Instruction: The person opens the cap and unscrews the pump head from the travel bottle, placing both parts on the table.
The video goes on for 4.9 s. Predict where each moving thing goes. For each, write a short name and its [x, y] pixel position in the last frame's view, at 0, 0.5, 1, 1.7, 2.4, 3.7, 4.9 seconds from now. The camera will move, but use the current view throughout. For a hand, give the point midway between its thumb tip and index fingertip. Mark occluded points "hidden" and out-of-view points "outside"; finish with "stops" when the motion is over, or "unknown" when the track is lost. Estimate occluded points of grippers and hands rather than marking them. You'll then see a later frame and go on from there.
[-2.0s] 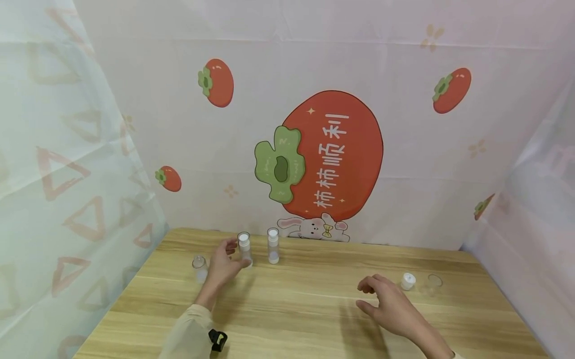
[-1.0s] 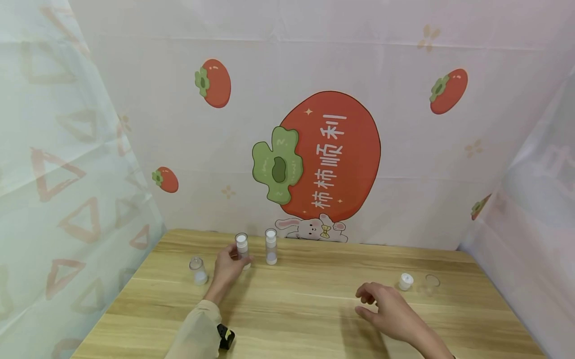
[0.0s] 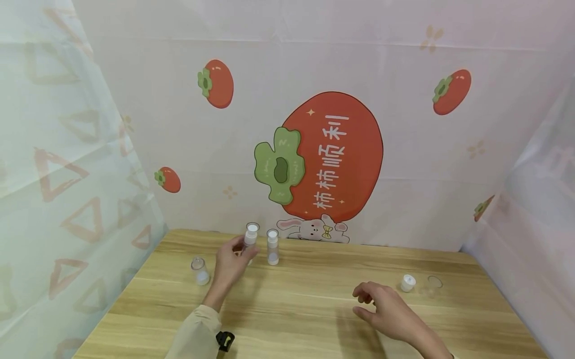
clear travel bottle body: [249, 248] [258, 249] [268, 254] [291, 262] [304, 272] [314, 280] [316, 280]
white pump head: [252, 233] [265, 234] [280, 239] [309, 255] [324, 267] [334, 278] [336, 278]
clear plastic cap: [252, 229] [267, 231] [283, 236] [312, 253] [328, 265] [340, 278] [341, 278]
left hand: [249, 244] [260, 244] [275, 251] [301, 264] [313, 273] [322, 288] [323, 288]
right hand: [349, 306] [347, 306] [344, 299] [332, 280] [327, 273] [325, 282] [327, 283]

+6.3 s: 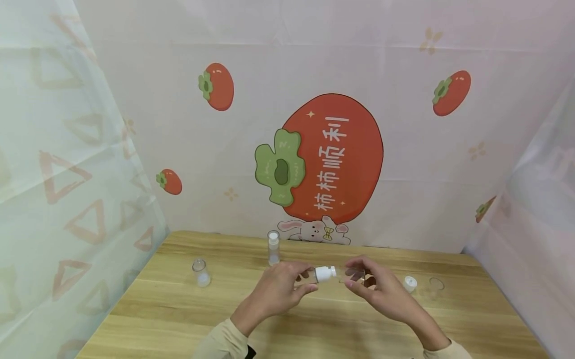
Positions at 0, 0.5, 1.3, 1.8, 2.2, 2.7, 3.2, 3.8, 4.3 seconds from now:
clear travel bottle body: [307, 277] [305, 275] [304, 273] [307, 283] [309, 284] [309, 285] [310, 286] stops
white pump head: [325, 273] [322, 269] [321, 268] [326, 279] [328, 281] [329, 283] [329, 283] stops
clear plastic cap: [354, 275] [358, 276] [374, 276] [382, 281] [380, 283] [379, 281] [376, 280] [377, 278] [379, 276]
left hand: [313, 282] [310, 279] [309, 279] [313, 289] [315, 291] [316, 293] stops
right hand: [341, 276] [347, 275] [363, 275] [372, 281] [374, 283] [372, 281] [371, 277] [369, 274] [359, 278]

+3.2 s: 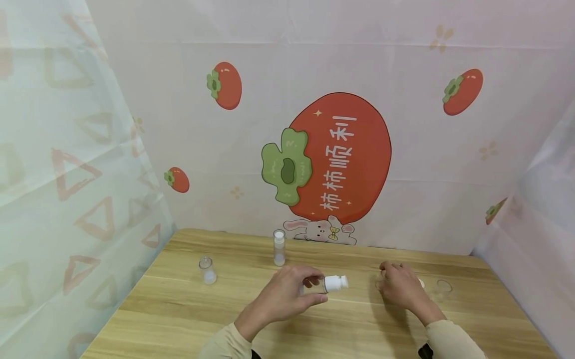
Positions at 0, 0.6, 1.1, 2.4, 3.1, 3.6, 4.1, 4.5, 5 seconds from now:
white pump head: [335, 283] [336, 283] [339, 285] [344, 289] [345, 288] [347, 287] [348, 286] stops
left hand: [322, 293] [323, 291] [325, 293] [327, 296] [330, 294] [332, 296] [333, 296] [336, 296] [334, 290]
right hand: [377, 278] [375, 274] [366, 278] [339, 290] [335, 295] [335, 292] [338, 290] [339, 285] [338, 283]

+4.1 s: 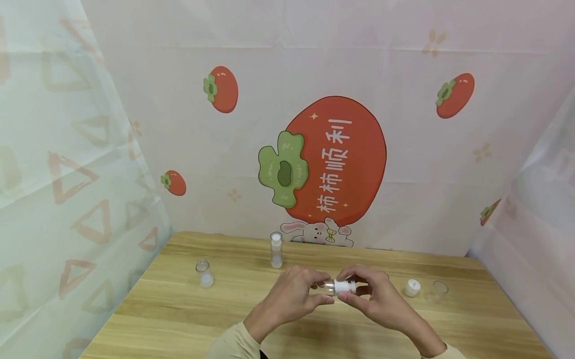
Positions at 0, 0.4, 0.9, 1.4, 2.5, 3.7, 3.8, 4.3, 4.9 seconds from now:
clear travel bottle body: [322, 288] [322, 288] [321, 286] [321, 286] [320, 285] [304, 280] [299, 280] [272, 265] [246, 259]
white pump head: [344, 287] [346, 287] [345, 284] [346, 286] [346, 284] [354, 284] [354, 285] [357, 287] [358, 290]
left hand: [330, 297] [332, 297] [330, 291] [331, 293] [329, 292] [308, 285] [304, 282] [276, 265] [246, 256]
right hand: [334, 291] [335, 286] [335, 284] [335, 290] [336, 289] [344, 288] [344, 289] [345, 291] [346, 293]

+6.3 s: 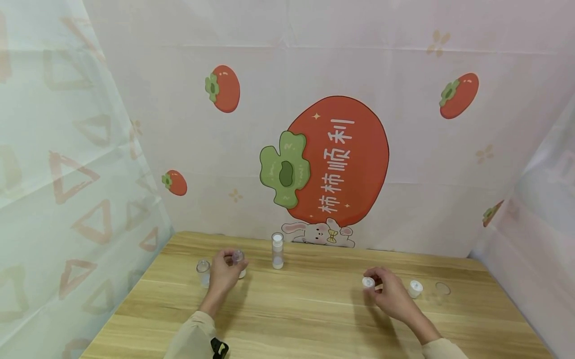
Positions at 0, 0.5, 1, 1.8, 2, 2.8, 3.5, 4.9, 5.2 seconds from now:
clear travel bottle body: [278, 259] [278, 259] [278, 259] [278, 259] [278, 259] [277, 256] [280, 259] [301, 268] [304, 270]
white pump head: [277, 242] [277, 242] [277, 242] [277, 242] [277, 242] [277, 241] [279, 244] [308, 256] [313, 257]
clear plastic cap: [277, 238] [277, 238] [277, 238] [277, 238] [277, 238] [277, 237] [279, 240] [310, 253] [314, 254]
left hand: [235, 259] [235, 260] [235, 256] [257, 244] [265, 247] [274, 252] [278, 254] [305, 265] [310, 267]
right hand: [362, 285] [359, 287] [356, 288] [357, 287] [358, 287] [353, 289] [348, 294] [337, 288] [336, 289]

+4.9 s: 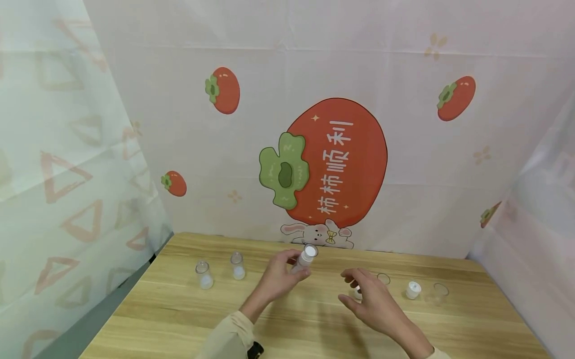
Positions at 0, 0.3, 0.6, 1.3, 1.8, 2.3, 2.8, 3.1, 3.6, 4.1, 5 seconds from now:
clear travel bottle body: [300, 268] [303, 270] [305, 273] [309, 280] [310, 284] [312, 286] [315, 287] [316, 288] [318, 287] stops
white pump head: [307, 256] [312, 257] [315, 261] [322, 270] [326, 280] [331, 286] [335, 286] [335, 287] [338, 286] [340, 287] [343, 288]
clear plastic cap: [309, 253] [313, 254] [317, 258] [324, 267] [330, 278] [336, 286] [339, 286] [340, 287] [342, 286] [345, 287] [347, 287]
left hand: [304, 266] [309, 267] [313, 272] [318, 281] [319, 287] [320, 292] [321, 291] [320, 292] [323, 291] [324, 292] [327, 294]

